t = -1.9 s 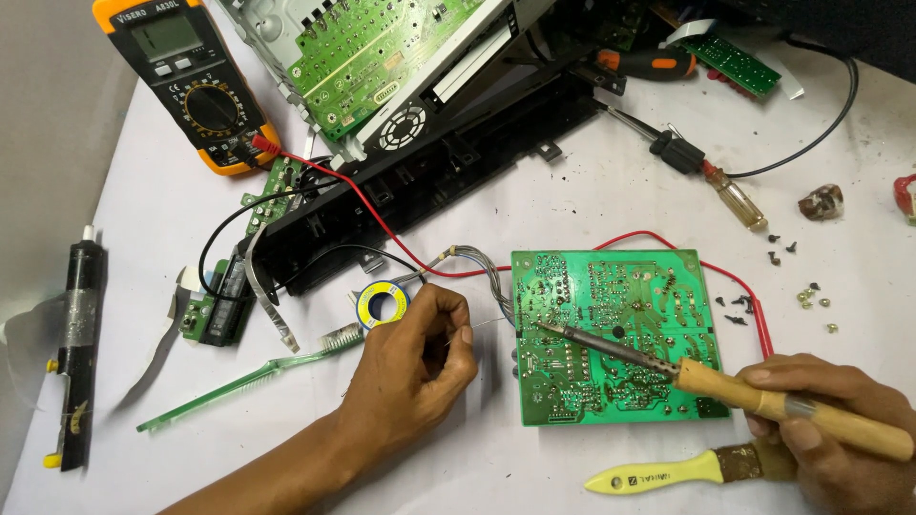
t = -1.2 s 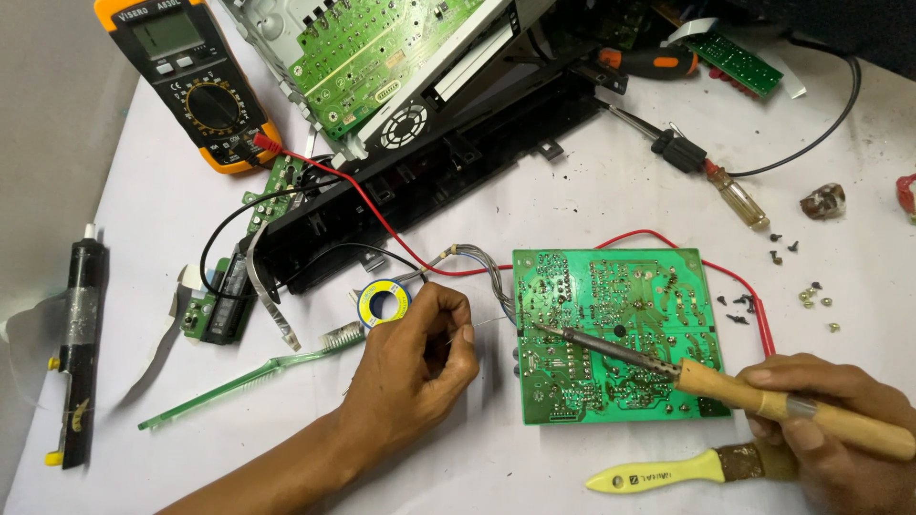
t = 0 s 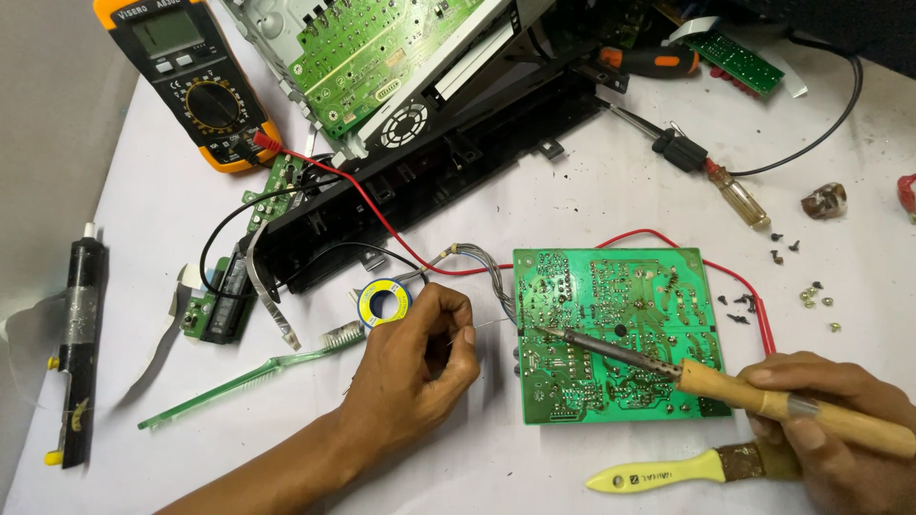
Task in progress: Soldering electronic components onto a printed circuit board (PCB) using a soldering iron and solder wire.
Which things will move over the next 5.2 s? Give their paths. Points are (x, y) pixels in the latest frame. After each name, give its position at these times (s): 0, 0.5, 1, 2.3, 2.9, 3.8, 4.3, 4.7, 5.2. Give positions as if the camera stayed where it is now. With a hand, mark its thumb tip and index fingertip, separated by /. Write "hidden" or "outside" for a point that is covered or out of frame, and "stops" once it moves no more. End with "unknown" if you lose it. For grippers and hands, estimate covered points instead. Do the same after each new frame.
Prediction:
right hand: (797, 416)/(763, 376) (793, 424)/(760, 381) (803, 422)/(769, 377) (796, 424)/(762, 381) (789, 427)/(755, 381) (783, 426)/(753, 385) (781, 431)/(751, 387) (806, 429)/(776, 383) (797, 432)/(766, 384)

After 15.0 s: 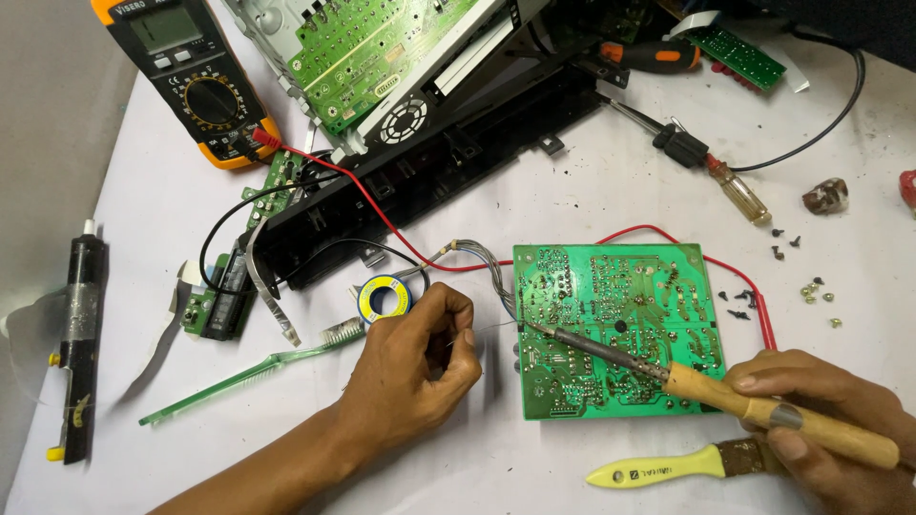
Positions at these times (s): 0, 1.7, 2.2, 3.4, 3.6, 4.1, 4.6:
wooden-handled soldering iron: (701, 389) (910, 253) (900, 287) (776, 314) (776, 308) (768, 292) (786, 288)
thin solder wire: (484, 326) (517, 395) hidden (595, 489) (596, 488) (592, 474) (586, 451)
square green circuit board: (621, 330) (621, 330) (621, 330) (621, 330) (622, 332) (613, 326) (615, 312)
left hand: (463, 343)/(459, 341) (493, 389)/(495, 381) (563, 493)/(554, 488) (566, 464)/(555, 459) (561, 457)/(551, 458) (569, 459)/(552, 450) (547, 430)/(542, 434)
right hand: (781, 429)/(750, 385) outside (904, 344)/(898, 313) (706, 440)/(734, 336) (712, 439)/(752, 313) (698, 434)/(738, 298) (700, 415)/(774, 281)

